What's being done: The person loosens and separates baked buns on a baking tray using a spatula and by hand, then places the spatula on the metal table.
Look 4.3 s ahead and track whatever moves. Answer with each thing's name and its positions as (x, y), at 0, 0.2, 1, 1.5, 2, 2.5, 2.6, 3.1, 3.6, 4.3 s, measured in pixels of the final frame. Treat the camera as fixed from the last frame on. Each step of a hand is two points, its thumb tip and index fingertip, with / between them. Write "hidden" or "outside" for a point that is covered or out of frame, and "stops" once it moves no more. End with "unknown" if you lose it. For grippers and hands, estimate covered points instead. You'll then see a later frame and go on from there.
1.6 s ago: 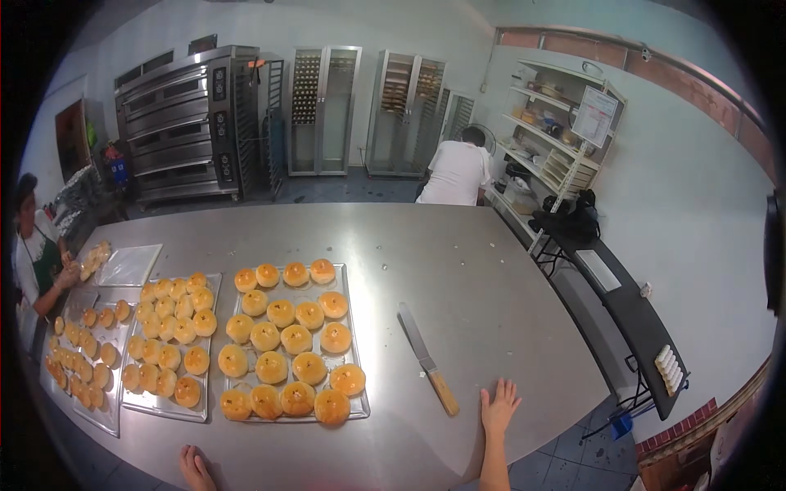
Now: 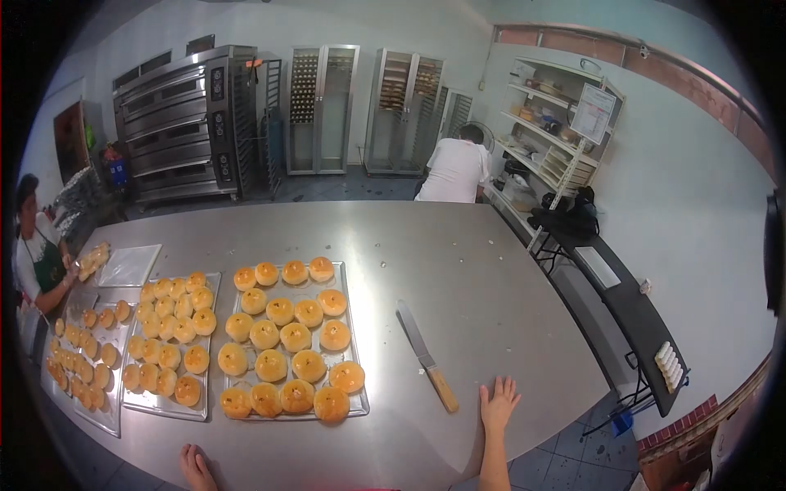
left hand: (199, 456)/(192, 446) (199, 456)/(192, 445) (197, 458)/(192, 449) (178, 436)/(174, 428) (177, 436)/(174, 428) (177, 436)/(175, 429) (176, 435)/(176, 429) (176, 434)/(178, 429) (177, 435)/(178, 430) (184, 439)/(184, 433)

